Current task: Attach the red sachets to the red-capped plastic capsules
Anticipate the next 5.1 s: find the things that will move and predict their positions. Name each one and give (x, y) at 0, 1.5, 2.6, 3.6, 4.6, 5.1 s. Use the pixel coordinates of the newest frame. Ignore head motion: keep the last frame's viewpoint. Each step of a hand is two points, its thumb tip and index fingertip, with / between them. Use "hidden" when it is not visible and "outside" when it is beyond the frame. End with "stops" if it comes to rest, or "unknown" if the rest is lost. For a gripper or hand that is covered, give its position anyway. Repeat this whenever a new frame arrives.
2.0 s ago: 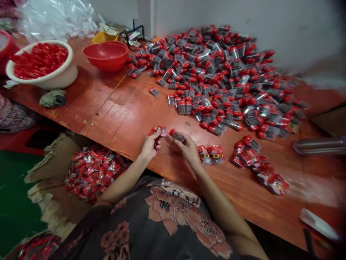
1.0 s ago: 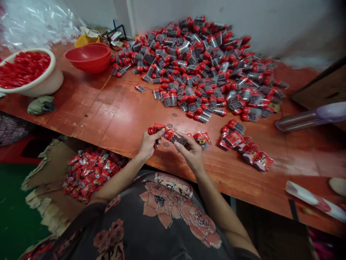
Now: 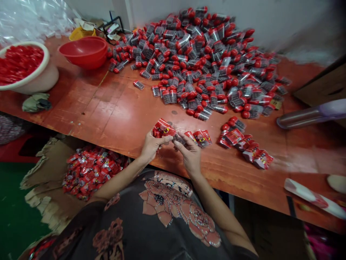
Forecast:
bunch of red sachets: (161, 129) (172, 136) (140, 125) (151, 127) (151, 128) (153, 127)
red-capped plastic capsule: hidden hidden (166, 94) (169, 131) (169, 134) (171, 134)
left hand: (173, 137)/(165, 135) (184, 143)/(175, 143) (145, 118)/(142, 119) (156, 122)/(155, 121) (160, 124)/(156, 123) (167, 132)/(161, 125)
right hand: (175, 143)/(177, 131) (179, 146)/(178, 139) (161, 100)/(164, 94) (170, 134)/(169, 124) (170, 138)/(166, 130) (170, 141)/(169, 127)

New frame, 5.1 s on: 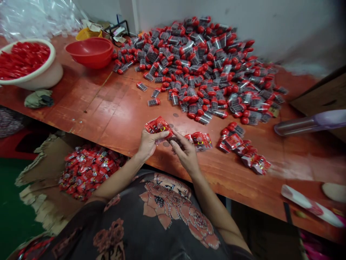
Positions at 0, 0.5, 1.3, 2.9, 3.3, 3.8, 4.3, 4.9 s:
bunch of red sachets: (156, 127) (157, 128) (158, 129) (168, 124) (165, 130) stops
red-capped plastic capsule: (172, 136) (173, 137) (176, 140) (183, 135) (179, 140) stops
left hand: (170, 133)/(164, 126) (169, 130)/(164, 124) (169, 130)/(165, 123) (176, 133)/(171, 130) (174, 136)/(169, 132) (178, 144)/(174, 130) (176, 140)/(170, 137) (176, 139)/(172, 128)
right hand: (172, 142)/(171, 129) (174, 143)/(173, 128) (176, 145)/(174, 133) (179, 143)/(180, 129) (176, 145)/(178, 136) (173, 148)/(177, 135) (176, 145)/(178, 138) (174, 147)/(176, 138)

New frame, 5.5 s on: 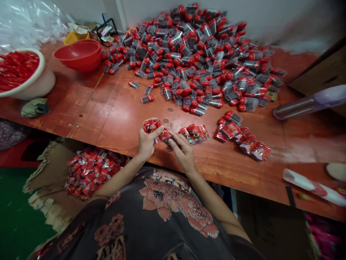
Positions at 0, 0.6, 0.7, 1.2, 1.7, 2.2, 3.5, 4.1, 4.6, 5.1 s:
bunch of red sachets: (152, 126) (160, 129) (161, 130) (164, 129) (165, 134) (149, 129) (139, 127) (146, 126) (150, 125) (154, 125)
red-capped plastic capsule: (147, 99) (147, 99) (147, 99) (147, 99) (147, 99) (147, 99) (153, 125) (161, 131) (166, 130) (168, 131)
left hand: (164, 126)/(156, 120) (173, 135)/(168, 128) (175, 137)/(170, 133) (175, 135)/(169, 137) (175, 137)/(169, 140) (155, 126)/(155, 125) (141, 120)/(138, 121) (154, 120)/(150, 122) (163, 128)/(159, 126) (165, 131)/(162, 128)
right hand: (170, 141)/(168, 130) (169, 143)/(177, 135) (170, 143)/(177, 135) (173, 141)/(175, 130) (174, 140)/(174, 135) (161, 133)/(161, 129) (154, 130)/(149, 125) (162, 135)/(160, 127) (166, 136)/(169, 124) (168, 136)/(170, 129)

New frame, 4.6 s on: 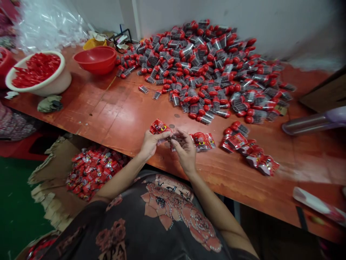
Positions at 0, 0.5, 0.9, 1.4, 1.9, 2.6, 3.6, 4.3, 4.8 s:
bunch of red sachets: (158, 128) (162, 128) (163, 131) (161, 129) (158, 129) (159, 131) (163, 137) (158, 135) (134, 124)
red-capped plastic capsule: (173, 134) (175, 135) (176, 136) (176, 135) (174, 138) (175, 137) (177, 142) (173, 139) hidden
left hand: (171, 133)/(167, 130) (173, 135)/(170, 132) (176, 136)/(171, 133) (167, 128)/(164, 129) (164, 129)/(161, 131) (167, 132)/(165, 130) (172, 138)/(168, 136) (164, 135)/(162, 132) (139, 118)/(137, 120)
right hand: (173, 140)/(177, 129) (175, 140)/(177, 133) (177, 140)/(181, 134) (178, 140)/(179, 132) (178, 143)/(176, 136) (179, 143)/(179, 135) (174, 146)/(177, 135) (169, 141)/(168, 134) (154, 102)/(152, 100)

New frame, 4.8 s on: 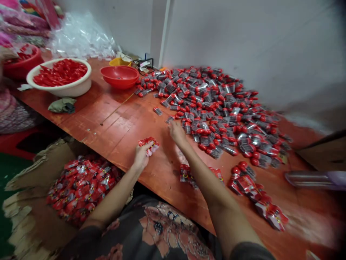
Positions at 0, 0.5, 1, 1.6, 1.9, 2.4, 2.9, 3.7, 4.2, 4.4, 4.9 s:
bunch of red sachets: (149, 145) (147, 146) (160, 152) (165, 153) (169, 155) (174, 156) (176, 157) (176, 161) stops
red-capped plastic capsule: (170, 121) (162, 140) (176, 157) (182, 164) (183, 163) (188, 165) (188, 167) (188, 171) (188, 173) stops
left hand: (155, 142)/(153, 141) (152, 139)/(148, 141) (165, 145)/(161, 146) (171, 148)/(168, 148) (179, 155)/(174, 153) (186, 163)/(180, 157) (186, 166)/(180, 160) (189, 172)/(182, 165) (186, 170)/(179, 163) (185, 170)/(179, 158) (183, 162)/(176, 159)
right hand: (169, 126)/(167, 123) (162, 144)/(160, 136) (174, 160)/(176, 149) (178, 167)/(180, 154) (182, 167)/(182, 156) (186, 170)/(188, 158) (186, 172)/(187, 162) (183, 175)/(188, 162) (186, 177)/(188, 165) (186, 179)/(188, 167) (186, 180)/(188, 168)

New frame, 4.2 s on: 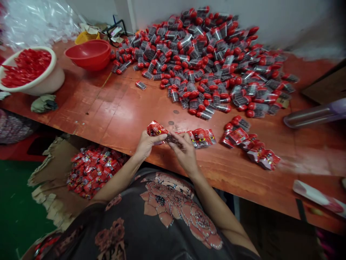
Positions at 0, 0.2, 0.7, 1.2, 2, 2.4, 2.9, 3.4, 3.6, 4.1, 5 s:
bunch of red sachets: (156, 129) (156, 129) (154, 128) (159, 128) (158, 130) (163, 133) (160, 140) (155, 129) (154, 126) (143, 121) (147, 125)
red-capped plastic capsule: (172, 138) (172, 138) (171, 138) (173, 138) (173, 137) (175, 137) (178, 138) (168, 129) (172, 142) stops
red-capped plastic capsule: hidden hidden hidden hidden hidden hidden hidden hidden hidden (171, 94) (166, 122)
left hand: (167, 135)/(163, 131) (166, 135)/(161, 126) (162, 128)/(158, 128) (171, 135)/(165, 134) (170, 133)/(164, 132) (175, 140)/(169, 136) (166, 138)/(165, 136) (164, 129)/(161, 126) (157, 121)/(156, 120) (145, 117)/(144, 117) (151, 119)/(150, 120)
right hand: (170, 142)/(170, 130) (170, 143)/(169, 132) (170, 144)/(171, 133) (172, 144)/(172, 133) (174, 143)/(176, 134) (174, 142)/(178, 129) (182, 143)/(183, 138) (166, 132)/(161, 125) (164, 126)/(159, 116) (166, 103)/(169, 99) (169, 127)/(168, 117)

